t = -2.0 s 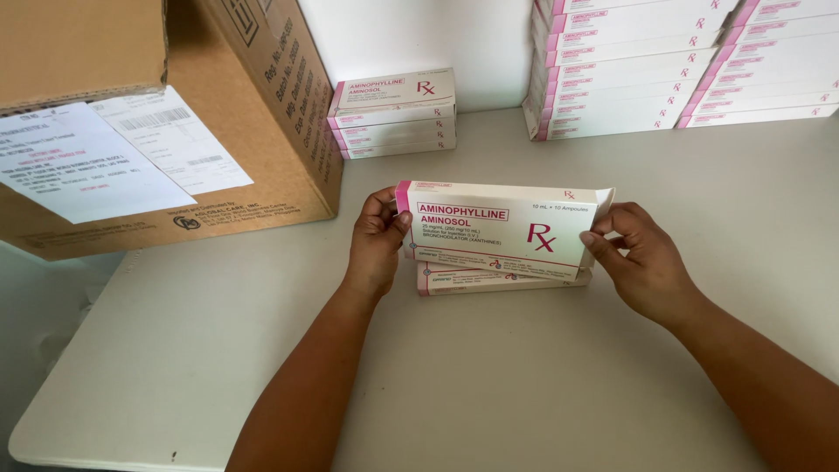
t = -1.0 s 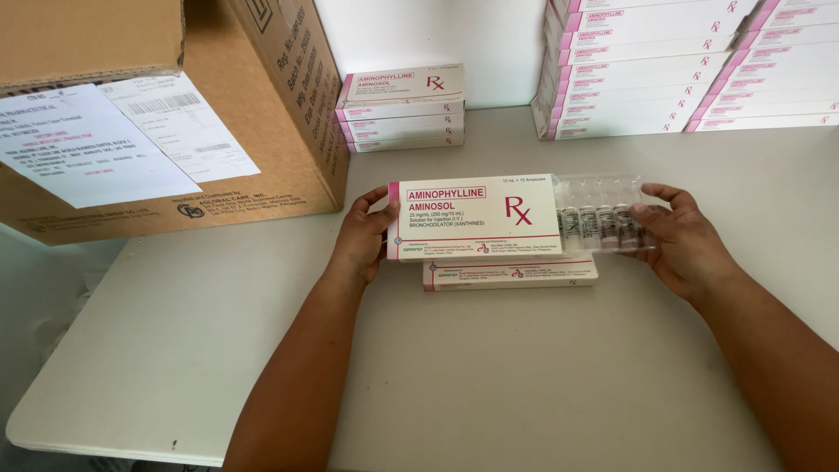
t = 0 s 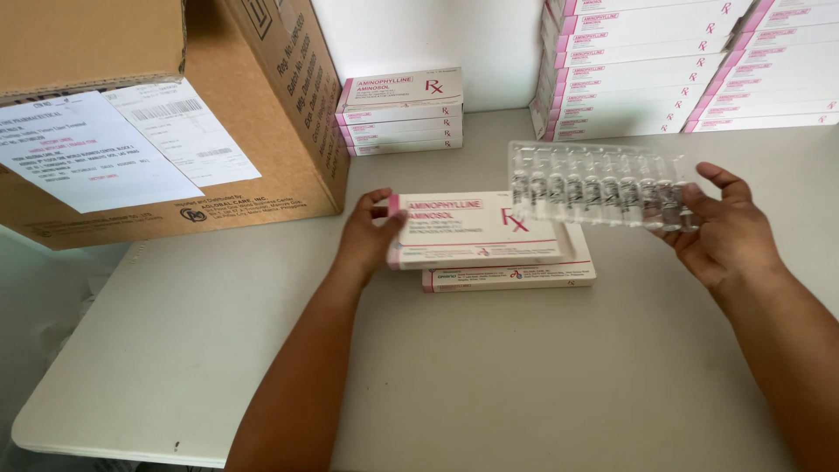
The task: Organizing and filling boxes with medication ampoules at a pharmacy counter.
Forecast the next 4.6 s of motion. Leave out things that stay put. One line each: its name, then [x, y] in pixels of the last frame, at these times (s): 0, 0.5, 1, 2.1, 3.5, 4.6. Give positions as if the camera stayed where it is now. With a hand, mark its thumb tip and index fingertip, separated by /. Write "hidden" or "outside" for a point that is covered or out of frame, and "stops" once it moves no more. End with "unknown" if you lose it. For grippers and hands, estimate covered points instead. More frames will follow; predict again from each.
white and pink Aminophylline box: [475, 228] [486, 192] stops
clear plastic tray of ampoules: [600, 186] [540, 221] [537, 226] [533, 232] [528, 228] [533, 234]
left hand: [403, 214]/[391, 194] [445, 212]/[457, 198] [447, 215]/[465, 206] [448, 216]/[458, 202] [436, 212]/[452, 208] [449, 219]/[456, 215]
right hand: [693, 190]/[699, 170] [635, 215]/[643, 189] [622, 223]/[610, 193] [602, 236]/[606, 197] [604, 236]/[603, 206] [602, 239]/[602, 208]

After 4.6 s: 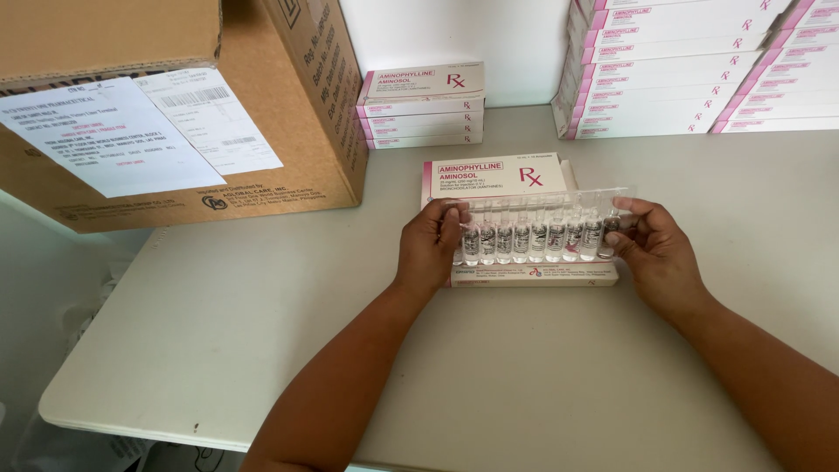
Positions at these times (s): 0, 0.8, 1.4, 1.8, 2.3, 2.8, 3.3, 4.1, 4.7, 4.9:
clear plastic tray of ampoules: [543, 229] [540, 227] [538, 226] [540, 226] [540, 225] [542, 226] [536, 228] [525, 233] stops
left hand: [458, 212]/[466, 208] [468, 246]/[478, 208] [482, 250]/[477, 206] [492, 249]/[472, 195] [499, 252]/[466, 186] [495, 247]/[470, 192] [501, 247]/[443, 172] [502, 250]/[465, 183] [459, 209]/[456, 186] [452, 206]/[458, 189]
right hand: [613, 237]/[614, 206] [614, 237]/[614, 204] [614, 236]/[615, 204] [615, 236]/[615, 204] [615, 236]/[615, 204] [617, 235]/[617, 205] [615, 237]/[616, 206] [595, 248]/[602, 214] [592, 249]/[588, 203] [592, 249]/[594, 199]

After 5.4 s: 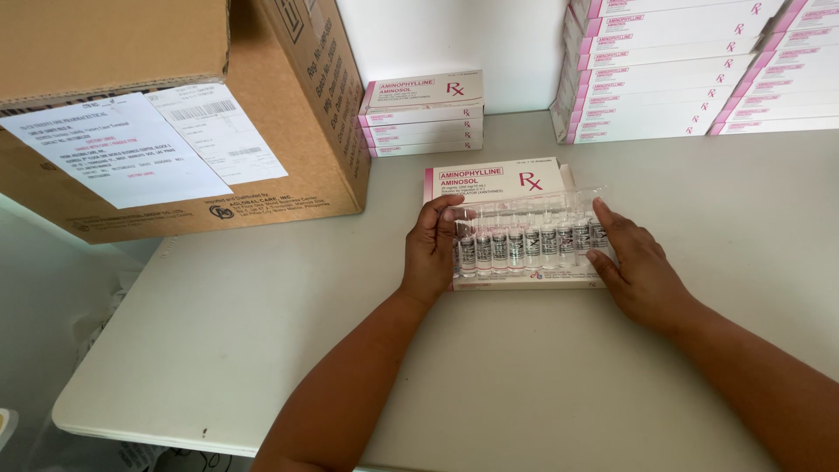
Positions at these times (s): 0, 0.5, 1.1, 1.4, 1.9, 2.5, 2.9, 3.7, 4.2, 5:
clear plastic tray of ampoules: [530, 233] [531, 233] [536, 237] [540, 238] [546, 238] [553, 238] [558, 238] [565, 237] [524, 240] [539, 232]
left hand: [449, 213]/[463, 201] [450, 213]/[464, 202] [460, 217]/[472, 206] [464, 219]/[476, 208] [467, 222]/[479, 210] [479, 228]/[489, 210] [486, 232]/[496, 209] [484, 232]/[496, 214] [449, 212]/[451, 199] [431, 229]/[424, 212]
right hand: [594, 255]/[603, 200] [593, 257]/[586, 210] [563, 283]/[560, 230] [559, 289]/[550, 238] [553, 296]/[541, 250] [546, 303]/[531, 258] [540, 305]/[523, 263] [535, 314]/[520, 264] [596, 247]/[602, 230] [613, 229]/[615, 236]

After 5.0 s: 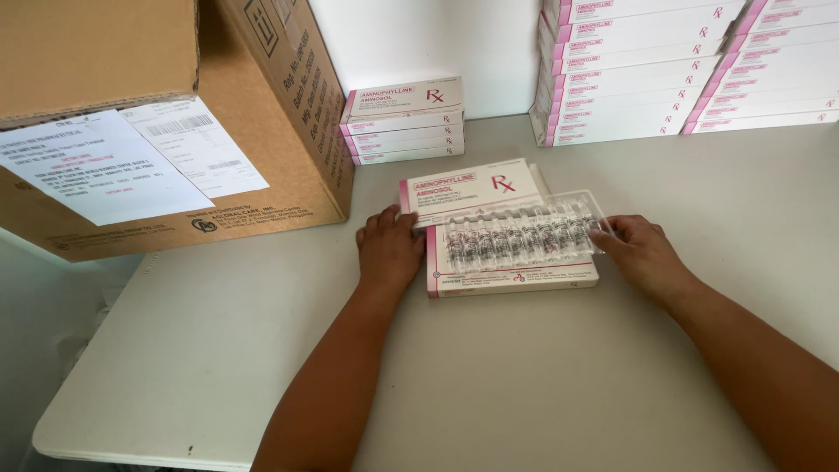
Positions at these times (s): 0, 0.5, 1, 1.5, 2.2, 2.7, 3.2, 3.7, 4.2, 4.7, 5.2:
white and pink Aminophylline box: [472, 191] [437, 190] [435, 194] [422, 159] [515, 209] [519, 211] [521, 209] [523, 204] [518, 202] [514, 203] [511, 203]
clear plastic tray of ampoules: [522, 235] [522, 232] [520, 227] [525, 236] [507, 269] stops
left hand: [417, 235]/[410, 218] [422, 233]/[392, 204] [413, 248]/[372, 197] [392, 211]/[381, 204] [453, 289]/[448, 200] [454, 287]/[454, 207] [457, 285]/[456, 210] [455, 281]/[458, 213] [446, 277]/[453, 207] [443, 266]/[444, 202] [440, 260]/[440, 197]
right hand: [595, 229]/[597, 235] [594, 231]/[598, 231] [598, 227]/[596, 225] [597, 224]/[592, 215] [618, 228]/[615, 178] [612, 227]/[617, 180] [628, 237]/[608, 176] [631, 248]/[597, 181] [643, 204]/[593, 180] [620, 234]/[587, 178] [621, 246]/[601, 185]

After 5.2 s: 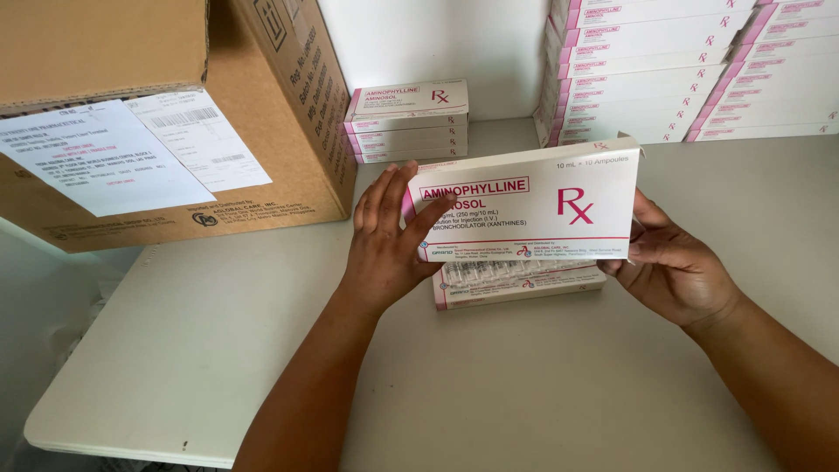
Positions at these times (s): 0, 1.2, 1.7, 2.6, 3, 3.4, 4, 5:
white and pink Aminophylline box: [524, 205] [529, 256] [468, 184] [453, 180] [455, 182] [455, 181] [455, 179] [447, 192]
clear plastic tray of ampoules: [518, 270] [518, 270] [518, 270] [512, 245] [508, 246] [519, 245] [568, 224] [625, 166]
left hand: [448, 260]/[451, 197] [462, 302]/[464, 207] [422, 248]/[390, 169] [410, 247]/[378, 166] [411, 250]/[382, 167] [411, 247]/[381, 168] [411, 245]/[378, 165] [411, 255]/[388, 173]
right hand: [633, 250]/[615, 189] [639, 214]/[623, 219] [621, 214]/[614, 208] [595, 236]/[584, 233] [582, 242]/[580, 243] [602, 242]/[596, 235] [637, 215]/[631, 205] [692, 176]/[702, 157]

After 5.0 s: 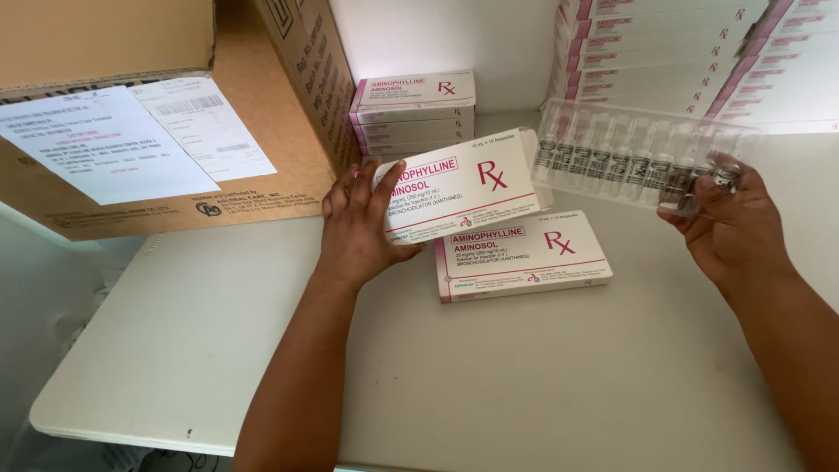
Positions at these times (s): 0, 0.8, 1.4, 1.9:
white and pink Aminophylline box: [455, 186] [454, 182] [448, 174] [472, 202]
clear plastic tray of ampoules: [645, 159] [649, 146] [632, 160] [605, 191]
left hand: [417, 249]/[396, 166] [415, 251]/[392, 162] [418, 243]/[383, 158] [430, 262]/[413, 174]
right hand: [704, 174]/[714, 155] [704, 174]/[719, 155] [694, 178]/[704, 157] [673, 190]/[673, 168]

